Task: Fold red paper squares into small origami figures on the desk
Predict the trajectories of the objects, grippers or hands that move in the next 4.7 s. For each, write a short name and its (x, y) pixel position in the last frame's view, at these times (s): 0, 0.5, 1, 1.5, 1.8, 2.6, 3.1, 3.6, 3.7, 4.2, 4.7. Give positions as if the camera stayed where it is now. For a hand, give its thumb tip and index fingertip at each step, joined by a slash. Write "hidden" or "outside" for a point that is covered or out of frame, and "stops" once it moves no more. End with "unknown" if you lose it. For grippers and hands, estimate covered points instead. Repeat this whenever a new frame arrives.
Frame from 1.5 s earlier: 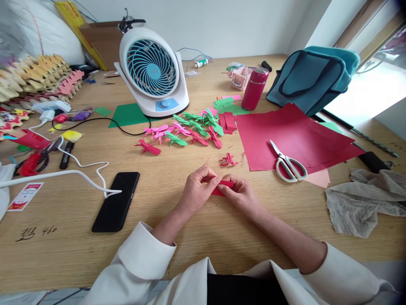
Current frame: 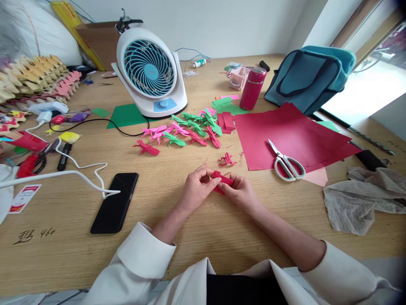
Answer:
small folded red paper square: (221, 180) (220, 184) (221, 177) (224, 179) (227, 184) (226, 188) (227, 192) stops
left hand: (220, 178)/(217, 180) (219, 176)/(217, 178) (214, 173)/(211, 174) (212, 180)/(218, 182) (215, 183)/(220, 188) (217, 189)/(220, 191) (223, 200)/(224, 197) (224, 200)/(225, 200) (224, 199)/(224, 200) stops
right hand: (216, 182)/(221, 185) (216, 185)/(221, 190) (222, 178)/(224, 180) (233, 179)/(229, 181) (237, 187)/(233, 188) (231, 192)/(231, 194) (231, 199)/(231, 198) (232, 197)/(233, 199) (232, 198)/(233, 199) (235, 196)/(238, 200) (239, 194)/(241, 199)

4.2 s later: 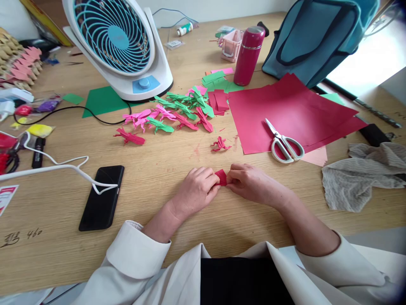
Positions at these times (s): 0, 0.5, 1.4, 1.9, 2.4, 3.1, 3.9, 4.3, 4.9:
left hand: (217, 185)/(216, 186) (216, 184)/(216, 186) (214, 182)/(217, 182) (216, 194)/(224, 186) (213, 196)/(225, 185) (214, 200)/(221, 187) (213, 209)/(219, 190) (209, 204)/(217, 193) (216, 168)/(213, 175)
right hand: (229, 182)/(232, 187) (232, 181)/(235, 185) (230, 180)/(232, 182) (231, 181)/(232, 183) (235, 182)/(231, 184) (238, 194)/(232, 191) (235, 184)/(230, 183) (222, 181)/(224, 178) (217, 177)/(222, 174)

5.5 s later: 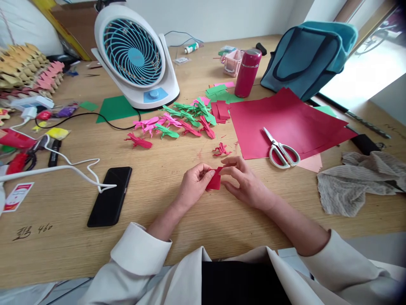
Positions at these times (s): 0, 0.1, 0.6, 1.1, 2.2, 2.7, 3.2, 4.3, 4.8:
left hand: (216, 171)/(215, 176) (217, 173)/(216, 176) (218, 177)/(215, 179) (212, 180)/(218, 183) (215, 186)/(218, 184) (215, 185)/(217, 187) (213, 184)/(216, 186) (205, 195)/(220, 186) (206, 196)/(220, 186)
right hand: (225, 181)/(219, 176) (224, 184)/(218, 180) (223, 190)/(218, 189) (220, 190)/(219, 189) (222, 186)/(220, 184) (222, 184)/(221, 185) (222, 182)/(222, 182) (229, 191)/(218, 186) (226, 194)/(216, 187)

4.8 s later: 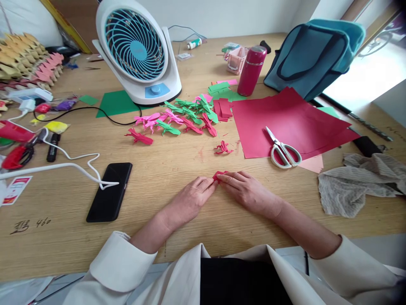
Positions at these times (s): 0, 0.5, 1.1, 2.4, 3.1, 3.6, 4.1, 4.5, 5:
small folded red paper square: (219, 176) (218, 177) (219, 177) (220, 177) (215, 179) (227, 178) (220, 158) (211, 163) (214, 165)
left hand: (207, 194)/(221, 184) (202, 194)/(217, 186) (204, 195)/(216, 184) (208, 197)/(215, 184) (211, 187)/(212, 180) (218, 182)/(220, 180) (229, 167)/(223, 165) (220, 164)/(215, 163) (222, 167)/(218, 170)
right hand: (227, 192)/(217, 185) (229, 192)/(219, 186) (229, 191)/(219, 186) (229, 188)/(224, 186) (224, 194)/(217, 179) (237, 178)/(229, 166) (224, 172)/(224, 174) (214, 172)/(219, 177) (215, 175)/(224, 182)

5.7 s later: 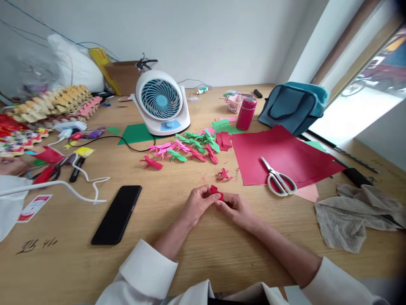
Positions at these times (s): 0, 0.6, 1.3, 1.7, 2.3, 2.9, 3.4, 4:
small folded red paper square: (216, 193) (216, 195) (210, 190) (214, 187) (216, 186) (215, 188) (223, 199) (222, 193)
left hand: (223, 195)/(217, 199) (223, 195)/(214, 201) (213, 187)/(208, 195) (215, 189)/(211, 191) (219, 191)/(213, 194) (220, 191)/(215, 194) (224, 202)/(225, 205) (221, 192)/(219, 191)
right hand: (215, 203)/(221, 212) (211, 202)/(219, 212) (213, 201)/(217, 215) (216, 202)/(222, 213) (217, 201)/(224, 213) (217, 204)/(228, 216) (225, 198)/(219, 195) (220, 194)/(228, 198)

